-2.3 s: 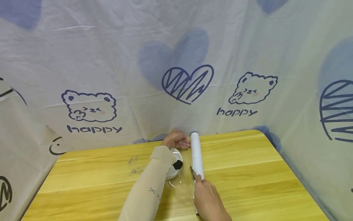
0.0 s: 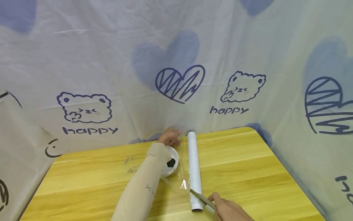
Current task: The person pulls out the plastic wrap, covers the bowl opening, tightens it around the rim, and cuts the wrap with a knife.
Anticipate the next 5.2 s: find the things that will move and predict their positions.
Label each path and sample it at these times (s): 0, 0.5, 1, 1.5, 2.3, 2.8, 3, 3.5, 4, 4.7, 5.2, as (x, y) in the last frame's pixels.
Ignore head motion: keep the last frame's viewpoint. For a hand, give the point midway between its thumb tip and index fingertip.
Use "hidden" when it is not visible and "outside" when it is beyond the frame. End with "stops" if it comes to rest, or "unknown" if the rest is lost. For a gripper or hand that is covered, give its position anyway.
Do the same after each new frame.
grey and white utility knife: hidden (220, 153) (224, 142) (228, 157) (230, 156) (230, 157) (231, 157) (232, 152) (234, 154) (238, 157) (238, 157)
white roll of plastic wrap: (194, 169) (194, 169) (194, 169) (194, 169) (194, 169) (194, 169) (194, 169) (194, 169) (194, 169) (194, 169) (205, 165)
white bowl: (170, 162) (170, 162) (170, 162) (160, 162) (158, 159) (157, 157) stops
clear sheet of plastic wrap: (176, 169) (169, 165) (169, 165) (169, 165) (169, 165) (169, 165) (169, 165) (169, 165) (169, 165) (169, 165) (167, 163)
left hand: (177, 134) (165, 134) (148, 154) (155, 163) stops

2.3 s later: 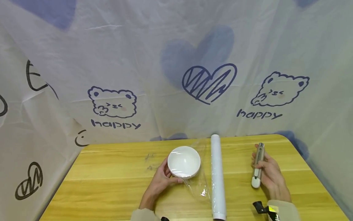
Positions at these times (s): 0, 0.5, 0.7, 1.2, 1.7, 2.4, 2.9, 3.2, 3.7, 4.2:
grey and white utility knife: (258, 165) (257, 166) (259, 166) (259, 160) (263, 163) (269, 168) stops
white roll of plastic wrap: (217, 175) (217, 175) (217, 175) (217, 175) (217, 175) (217, 175) (233, 173) (238, 177) (240, 177) (238, 175)
right hand: (249, 151) (250, 153) (251, 154) (255, 158) unknown

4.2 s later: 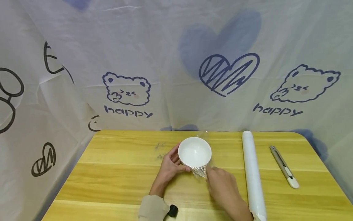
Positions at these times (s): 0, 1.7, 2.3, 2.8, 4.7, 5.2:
right hand: (205, 175) (210, 159) (207, 165) (208, 167) unknown

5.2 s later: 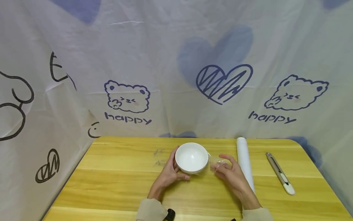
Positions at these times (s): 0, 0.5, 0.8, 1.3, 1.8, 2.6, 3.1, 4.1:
right hand: (215, 157) (212, 159) (213, 160) (213, 169) (206, 170) (211, 168) (199, 175) (195, 176)

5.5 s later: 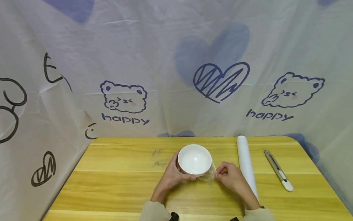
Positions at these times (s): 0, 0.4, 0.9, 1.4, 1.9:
white bowl: (195, 160) (196, 162) (198, 162) (200, 162) (203, 161)
right hand: (212, 171) (207, 172) (206, 168) (206, 170) (207, 166)

